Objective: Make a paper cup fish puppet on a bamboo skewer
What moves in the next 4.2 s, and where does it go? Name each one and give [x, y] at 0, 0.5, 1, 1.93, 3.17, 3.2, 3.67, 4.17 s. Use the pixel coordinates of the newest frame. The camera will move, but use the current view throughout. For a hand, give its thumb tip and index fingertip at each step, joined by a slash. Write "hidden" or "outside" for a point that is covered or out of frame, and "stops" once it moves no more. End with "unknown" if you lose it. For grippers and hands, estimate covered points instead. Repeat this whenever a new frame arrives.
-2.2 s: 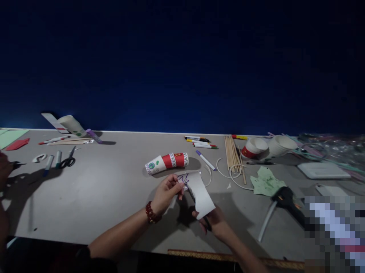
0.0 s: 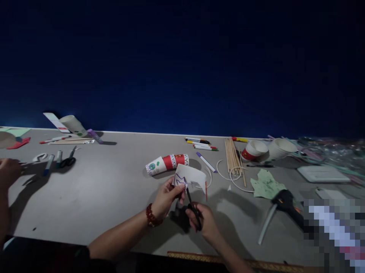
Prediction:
black-handled scissors: [192, 207] [192, 207] [200, 208] [220, 212] [200, 207] stops
left hand: [185, 184]/[183, 186] [186, 185]/[184, 186] [182, 182]/[182, 185] [180, 179]/[175, 178] [179, 178]/[176, 182] [179, 178]/[176, 182] [183, 180]/[179, 186] [185, 182]/[181, 188]

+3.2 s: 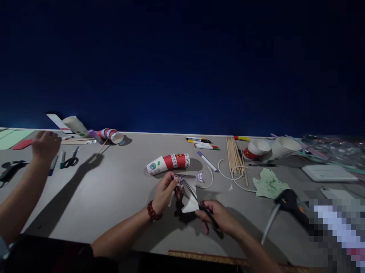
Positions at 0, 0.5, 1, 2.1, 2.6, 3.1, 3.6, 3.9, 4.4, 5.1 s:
left hand: [180, 177]/[177, 182] [184, 180]/[180, 185] [186, 182]/[182, 188] [185, 182]/[181, 187] [185, 182]/[181, 188] [183, 182]/[180, 187] [183, 181]/[180, 187] [184, 183]/[181, 188] stops
right hand: [192, 211]/[201, 217] [191, 212]/[201, 220] [192, 209]/[201, 222] [194, 210]/[206, 220] [192, 211]/[205, 219] [191, 213]/[202, 218] [192, 214]/[200, 220] [191, 213]/[198, 218] [190, 211]/[193, 213] [188, 207]/[192, 211]

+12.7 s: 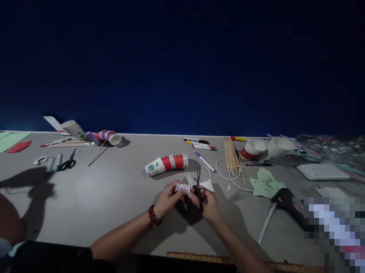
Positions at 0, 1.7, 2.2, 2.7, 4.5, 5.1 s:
black-handled scissors: [198, 190] [189, 206] hidden hidden [219, 196] [227, 195]
white paper with purple zigzag fin drawing: [183, 190] [177, 186] [177, 185] [176, 186] [182, 191] [185, 187]
left hand: [187, 189]/[183, 193] [181, 184]/[179, 188] [181, 184]/[180, 188] [181, 184]/[180, 189] [185, 189]/[180, 190] [186, 188]/[182, 188]
right hand: [187, 195]/[191, 196] [182, 207]/[189, 219] unknown

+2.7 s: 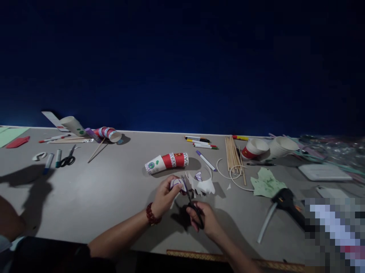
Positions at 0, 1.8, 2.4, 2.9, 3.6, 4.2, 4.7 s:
black-handled scissors: hidden [220, 195] [227, 194] [226, 189] [224, 192] stops
white paper with purple zigzag fin drawing: [177, 184] [182, 189] [186, 185] stops
white paper scrap: [206, 187] [206, 187] [206, 187] [206, 187] [204, 184] [218, 156] [224, 155]

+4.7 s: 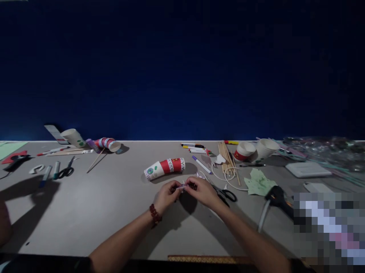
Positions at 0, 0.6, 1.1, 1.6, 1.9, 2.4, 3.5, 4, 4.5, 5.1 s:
white paper with purple zigzag fin drawing: [182, 187] [185, 191] [186, 196] [186, 196] [186, 196] [185, 194] [179, 187] stops
small purple-lined paper fin: [199, 178] [199, 178] [199, 178] [199, 178] [199, 178] [199, 178] [199, 174] [199, 179] [190, 196] [191, 198]
left hand: [184, 189]/[182, 190] [183, 194]/[185, 196] [185, 197]/[184, 201] [184, 195]/[183, 199] [184, 196]/[183, 199] [184, 195]/[182, 194] [176, 187]/[177, 182] [179, 185]/[180, 186] [188, 194]/[183, 197] [189, 196]/[186, 198]
right hand: [185, 187]/[185, 188] [191, 196]/[188, 197] [194, 200]/[190, 201] [192, 197]/[189, 199] [191, 197]/[189, 198] [190, 195]/[190, 196] [202, 176]/[197, 172] [199, 178]/[196, 177] [190, 193]/[190, 194] [194, 197]/[193, 202]

